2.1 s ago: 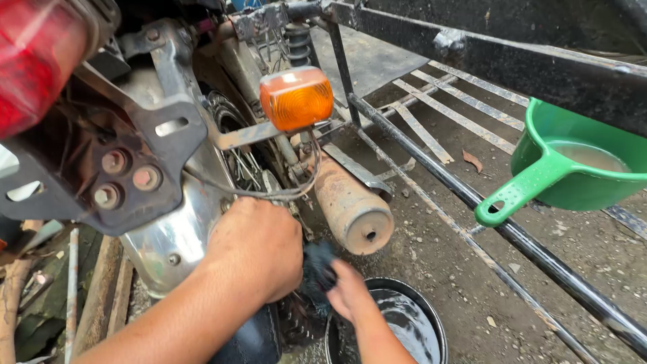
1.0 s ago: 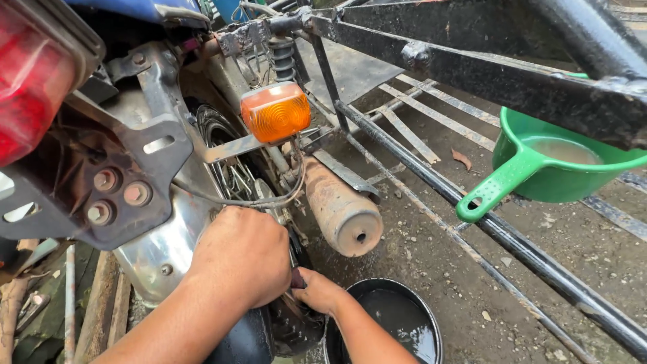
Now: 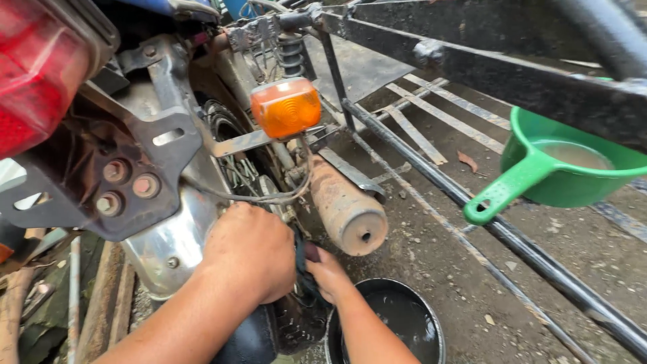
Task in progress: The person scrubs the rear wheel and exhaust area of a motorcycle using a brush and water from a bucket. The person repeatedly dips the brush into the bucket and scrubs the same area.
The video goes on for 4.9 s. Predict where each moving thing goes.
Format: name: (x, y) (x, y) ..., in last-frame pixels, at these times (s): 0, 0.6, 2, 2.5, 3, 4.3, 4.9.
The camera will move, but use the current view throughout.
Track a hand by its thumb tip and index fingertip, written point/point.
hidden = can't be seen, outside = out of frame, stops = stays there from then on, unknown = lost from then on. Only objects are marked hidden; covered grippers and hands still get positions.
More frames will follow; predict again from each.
dark blue-gray scrubbing cloth: (305, 257) hidden (313, 272) (296, 261) (285, 245) (301, 246) (305, 260)
left hand: (273, 265)/(263, 260) (273, 267)/(262, 259) (280, 271)/(239, 234) (268, 259)/(225, 247) (271, 259)/(230, 247) (267, 256)/(233, 244) (271, 260)/(232, 249)
right hand: (298, 260)/(295, 248) (276, 272)/(277, 253) (307, 279)/(303, 269) (286, 266)/(285, 265) (284, 241)/(278, 247) (293, 248)/(292, 250) (296, 267)/(292, 265)

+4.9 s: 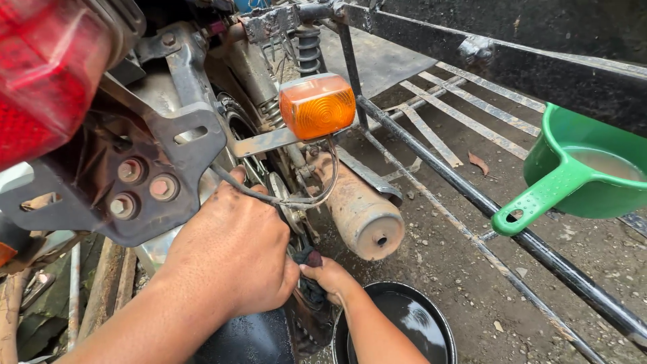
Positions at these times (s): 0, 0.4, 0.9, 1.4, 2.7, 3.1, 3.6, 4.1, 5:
dark blue-gray scrubbing cloth: (308, 259) (304, 252) (302, 267) (297, 279) (317, 292) (317, 288) (317, 282) (300, 270) (286, 241)
left hand: (284, 265)/(241, 251) (285, 263)/(244, 242) (287, 264)/(242, 251) (272, 264)/(235, 254) (272, 257)/(227, 254) (274, 263)/(232, 259) (270, 263)/(234, 254) (282, 264)/(250, 247) (272, 261)/(244, 256)
right hand: (299, 266)/(294, 263) (293, 256)/(291, 262) (295, 285)/(286, 276) (302, 299)/(297, 293) (309, 288)/(308, 293) (289, 284)/(295, 297) (302, 274)/(310, 296) (313, 250)/(296, 255) (276, 242)/(282, 238)

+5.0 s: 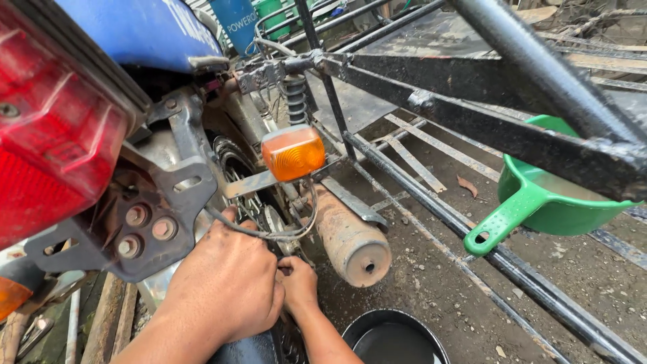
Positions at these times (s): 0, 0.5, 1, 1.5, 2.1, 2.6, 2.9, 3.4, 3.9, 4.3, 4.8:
dark blue-gray scrubbing cloth: (285, 270) (288, 268) (291, 274) (294, 279) (297, 282) (320, 309) (314, 312) (302, 316) (306, 308) (310, 301) (294, 284)
left hand: (268, 287)/(242, 284) (275, 287)/(248, 274) (271, 286)/(255, 272) (276, 286)/(246, 274) (277, 299)/(249, 282) (268, 288)/(238, 275) (267, 290)/(243, 276) (268, 287)/(240, 277) (268, 281)/(234, 281) (265, 285)/(236, 279) (270, 284)/(242, 274)
right hand: (275, 271)/(281, 267) (293, 252)/(296, 253) (265, 258)/(264, 243) (292, 269)/(292, 268) (287, 303)/(289, 285) (321, 303)/(312, 298) (296, 312)/(300, 327) (300, 313)/(310, 325) (358, 341)/(365, 348) (314, 279)/(304, 282) (290, 285)/(295, 290)

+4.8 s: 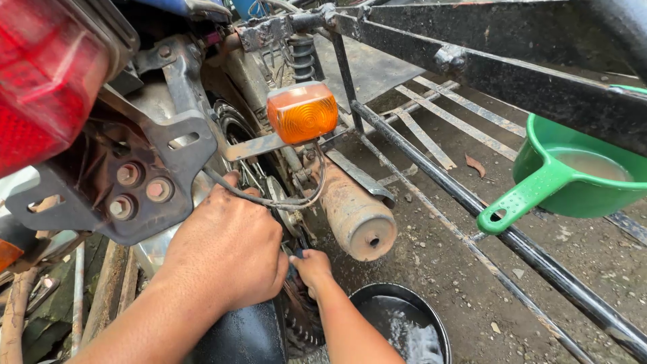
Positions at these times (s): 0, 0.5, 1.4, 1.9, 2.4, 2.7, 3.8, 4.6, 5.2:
dark blue-gray scrubbing cloth: (296, 258) (302, 253) (292, 249) (293, 257) (295, 264) (299, 259) (282, 252) (284, 237) (293, 237)
right hand: (292, 259)/(297, 264) (293, 257)/(298, 261) (287, 252)/(291, 252) (286, 254)/(277, 267) (290, 246)/(280, 252) (292, 266)/(283, 267) (278, 262)/(284, 259) (286, 234)/(287, 231) (286, 232)/(286, 227)

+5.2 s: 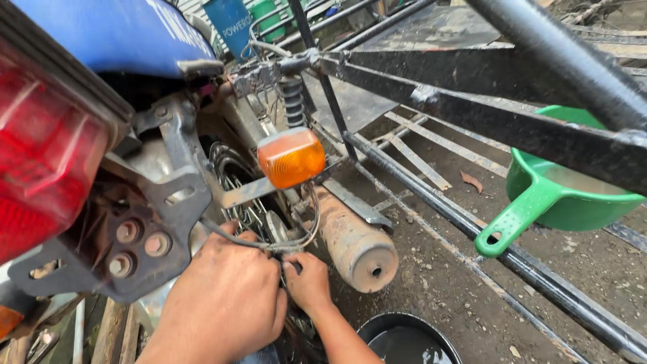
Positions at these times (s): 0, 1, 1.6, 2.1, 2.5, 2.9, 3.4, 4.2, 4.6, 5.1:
dark blue-gray scrubbing cloth: (293, 267) (348, 337) (355, 335) (301, 286) (297, 297) (299, 287) (302, 275) (311, 299) (311, 308) (309, 313)
left hand: (273, 294)/(252, 294) (266, 279)/(243, 283) (265, 282)/(241, 284) (270, 289)/(244, 291) (269, 288)/(245, 289) (272, 290)/(250, 291) (271, 290)/(241, 291) (274, 293)/(249, 290) (274, 293)/(252, 288) (265, 291)/(247, 287)
right hand: (286, 263)/(286, 257) (334, 306)/(336, 309) (336, 305)/(335, 307) (299, 293)/(303, 284) (292, 299)/(299, 291) (279, 301)/(272, 308) (295, 282)/(301, 274) (310, 277)/(310, 283) (297, 275)/(293, 291) (301, 309)/(297, 306)

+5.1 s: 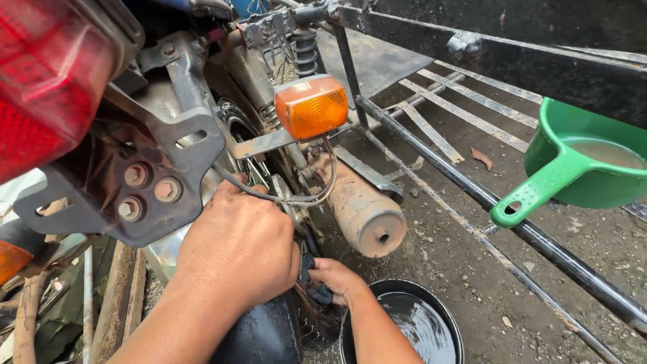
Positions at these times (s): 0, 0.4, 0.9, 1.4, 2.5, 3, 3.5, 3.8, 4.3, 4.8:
dark blue-gray scrubbing cloth: (313, 280) (305, 277) (304, 271) (318, 277) (309, 280) (328, 285) (318, 275) (311, 270) (305, 245) (308, 252)
left hand: (277, 251)/(259, 247) (275, 252)/(254, 251) (279, 246)/(258, 240) (279, 247)/(259, 242) (278, 243)/(252, 245) (273, 245)/(246, 249) (276, 245)/(256, 240) (271, 248)/(252, 244) (293, 250)/(256, 249) (279, 255)/(259, 250)
right hand: (306, 276)/(301, 273) (308, 292)/(306, 286) (289, 271)/(304, 263) (317, 258)/(315, 267) (301, 291)/(301, 286) (317, 269)/(313, 269) (288, 278)/(282, 281) (324, 250)/(312, 256) (297, 245)/(304, 248) (303, 257)/(309, 261)

